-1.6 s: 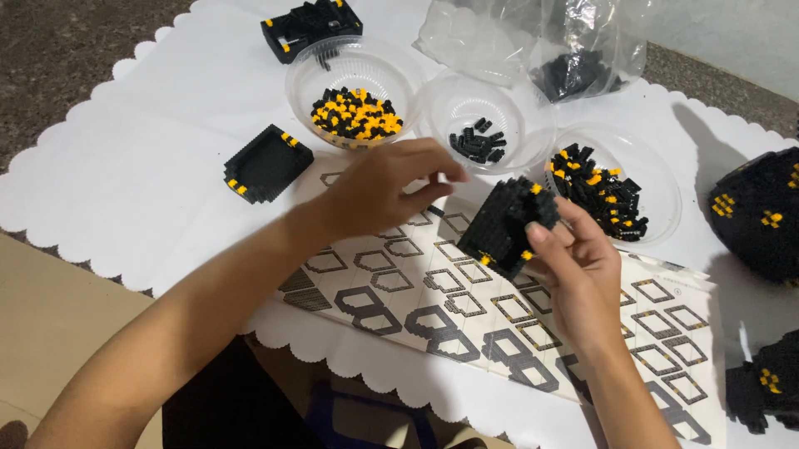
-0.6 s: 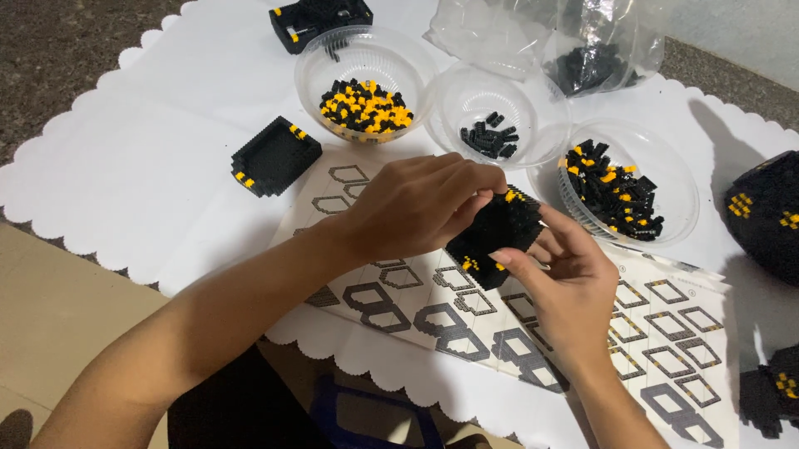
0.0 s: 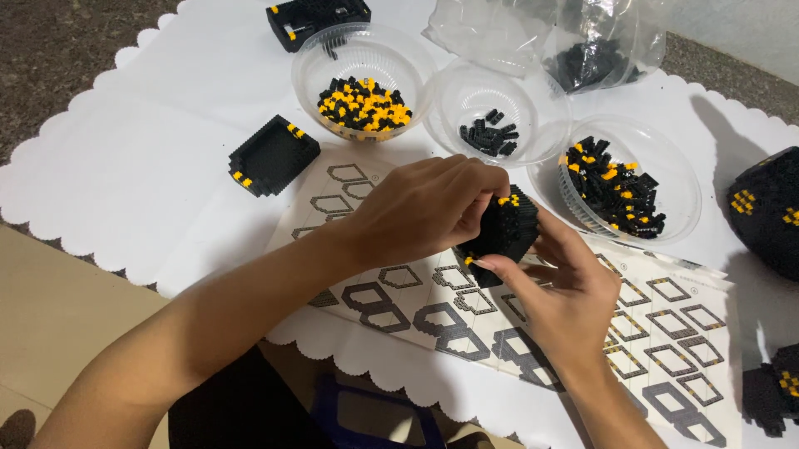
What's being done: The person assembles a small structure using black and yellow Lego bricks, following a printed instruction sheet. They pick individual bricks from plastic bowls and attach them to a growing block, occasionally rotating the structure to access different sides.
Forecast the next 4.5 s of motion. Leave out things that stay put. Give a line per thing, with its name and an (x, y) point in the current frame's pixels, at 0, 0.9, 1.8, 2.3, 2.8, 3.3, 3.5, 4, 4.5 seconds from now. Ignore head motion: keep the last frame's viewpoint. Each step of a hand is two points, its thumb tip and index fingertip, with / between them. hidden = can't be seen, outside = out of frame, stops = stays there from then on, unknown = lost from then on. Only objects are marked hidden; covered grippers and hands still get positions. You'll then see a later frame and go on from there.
black and yellow brick structure under construction: (499, 234) (493, 233) (521, 221) (522, 222) (523, 221) (514, 224) (499, 229) (489, 233) (487, 236)
tiny black brick: hidden hidden hidden hidden hidden (457, 170) (464, 174) (473, 192) (474, 199)
left hand: (490, 199)/(495, 193) (471, 188)/(488, 159) (410, 152)/(432, 122) (409, 183)/(433, 186) (413, 191)/(431, 184) (448, 174)/(463, 168) (456, 175)/(472, 171) (464, 196)/(479, 184) (469, 208)/(476, 192)
right hand: (484, 268)/(537, 210) (508, 249)/(532, 207) (548, 217)/(557, 197) (550, 216)/(560, 196) (551, 217)/(554, 193) (545, 223)/(546, 194) (531, 229)/(532, 197) (516, 234)/(522, 194) (513, 234)/(518, 195)

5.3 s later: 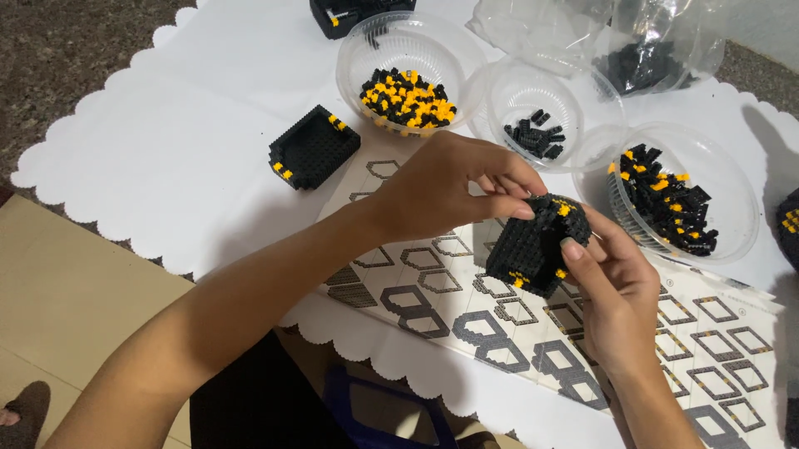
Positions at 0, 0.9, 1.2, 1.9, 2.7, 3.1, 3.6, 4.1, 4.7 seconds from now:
black and yellow brick structure under construction: (537, 244) (534, 245) (533, 247) (535, 248) (575, 233) stops
left hand: (531, 213)/(539, 195) (527, 220)/(536, 204) (529, 223)/(530, 209) (532, 214)/(534, 201) (459, 190)/(469, 199) (456, 200)/(487, 199) (481, 215)/(497, 206) (485, 179)/(492, 183) (459, 172)/(476, 183)
right hand: (570, 247)/(573, 204) (567, 250)/(570, 208) (567, 250)/(565, 209) (571, 250)/(569, 211) (616, 237)/(619, 218) (618, 239)/(627, 218) (618, 237)/(620, 217) stops

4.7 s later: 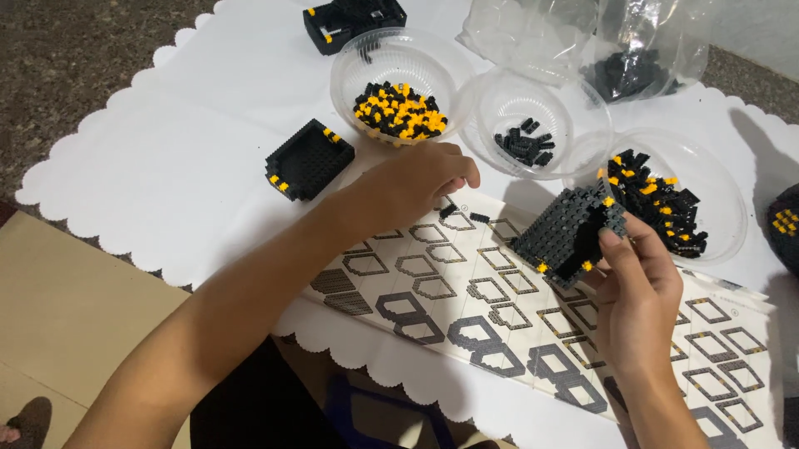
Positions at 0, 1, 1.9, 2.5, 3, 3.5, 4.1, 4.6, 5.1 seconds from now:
black and yellow brick structure under construction: (568, 234) (567, 230) (574, 229) (566, 228) (561, 225) (561, 221) (529, 238) (535, 231) (553, 217)
left hand: (451, 180)/(468, 191) (451, 219)/(465, 204) (465, 189)/(474, 189) (469, 136)/(466, 132) (458, 137)/(426, 146) (426, 174)/(425, 137) (419, 159)/(433, 135) (443, 159)/(435, 150) (439, 149)/(441, 150)
right hand: (607, 237)/(608, 218) (618, 237)/(611, 224) (614, 236)/(616, 228) (608, 233)/(605, 227) (599, 236)/(607, 232) (589, 244)/(604, 218) (561, 260)/(573, 202) (565, 258)/(577, 213) (570, 259)/(593, 197)

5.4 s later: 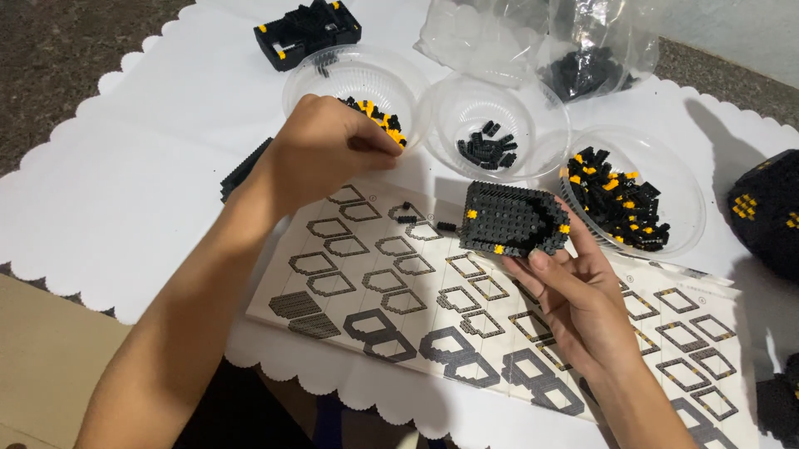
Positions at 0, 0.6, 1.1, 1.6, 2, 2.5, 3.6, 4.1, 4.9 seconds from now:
black and yellow brick structure under construction: (513, 221) (521, 216) (517, 217) (510, 218) (513, 219) (511, 222) (546, 209) (577, 196) (560, 207)
tiny yellow brick: hidden hidden (466, 185) (482, 225) hidden hidden (522, 234) (561, 219) (529, 234)
left hand: (393, 163)/(399, 153) (421, 122)/(433, 112) (467, 189)/(483, 179) (482, 233)/(489, 216) (491, 248)/(483, 249) (503, 249)/(489, 255) (506, 242)/(528, 194) (469, 247)/(488, 258) (519, 239)/(531, 227)
right hand: (533, 260)/(550, 201) (539, 255)/(541, 214) (535, 253)/(549, 246) (523, 258)/(526, 226) (522, 261)/(546, 251) (522, 259)/(533, 242) (549, 253)/(546, 217) (596, 229)/(593, 247) (545, 251)/(591, 267)

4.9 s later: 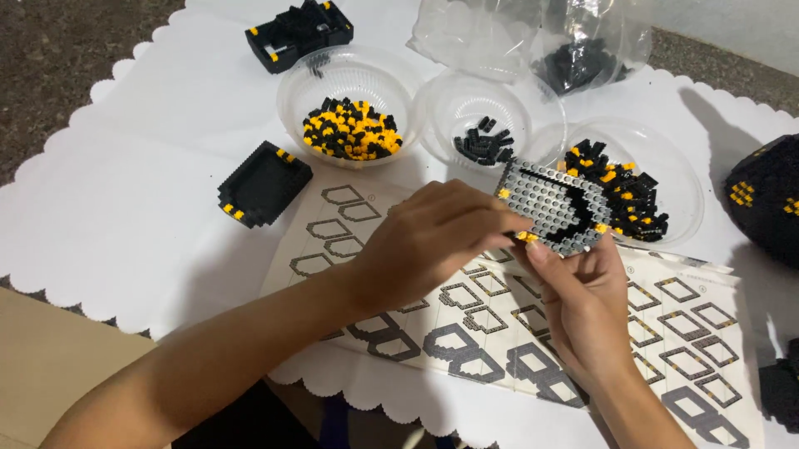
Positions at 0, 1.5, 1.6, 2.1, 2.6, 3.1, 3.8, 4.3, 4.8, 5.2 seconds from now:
black and yellow brick structure under construction: (552, 207) (533, 214) (532, 215) (530, 217) (531, 216) (528, 218) (525, 216) (525, 221) (508, 230) (530, 222)
left hand: (510, 242)/(522, 230) (497, 243)/(503, 251) (498, 246)/(502, 253) (494, 245)/(494, 253) (494, 240)/(497, 251) (485, 248)/(490, 256) (493, 249)/(504, 203) (435, 147)/(441, 132) (464, 210)/(474, 194) (444, 176)/(452, 170)
right hand: (538, 252)/(584, 266) (530, 263)/(565, 263) (528, 263)/(563, 261) (524, 265)/(543, 224) (522, 259)/(566, 268) (517, 259)/(574, 274) (538, 246)/(560, 269) (528, 251)/(530, 260) (502, 269)/(515, 230) (527, 254)/(542, 237)

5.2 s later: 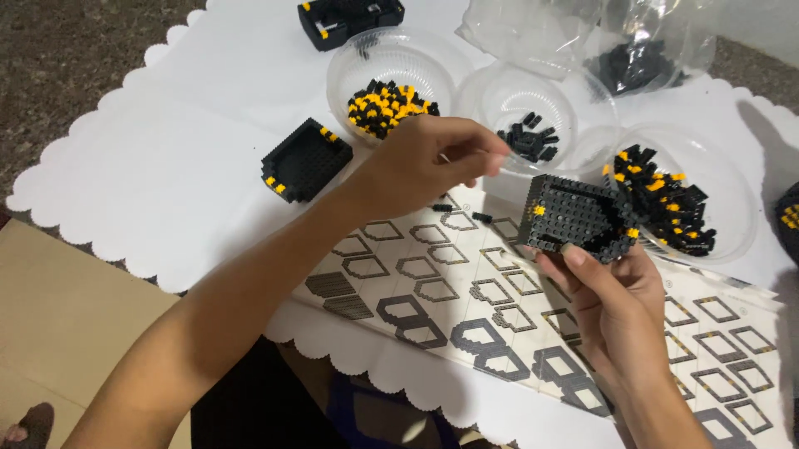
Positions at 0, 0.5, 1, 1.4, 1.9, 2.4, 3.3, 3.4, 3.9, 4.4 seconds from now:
black and yellow brick structure under construction: (578, 220) (608, 205) (605, 210) (606, 209) (611, 211) (598, 209) (590, 213) stops
tiny black brick: hidden hidden hidden hidden hidden (532, 167) (566, 241) stops
left hand: (499, 163)/(506, 158) (401, 95)/(418, 91) (384, 140)/(420, 114) (390, 130)/(415, 120) (399, 106)/(428, 99) (521, 170)/(534, 156) (554, 238)/(555, 238) stops
right hand: (571, 252)/(587, 237) (602, 238)/(615, 225) (599, 243)/(614, 227) (598, 244)/(614, 229) (604, 249)/(621, 241) (595, 257)/(633, 280) (582, 257)/(624, 279) (581, 259)/(626, 279) (581, 257)/(633, 284) (578, 257)/(619, 266)

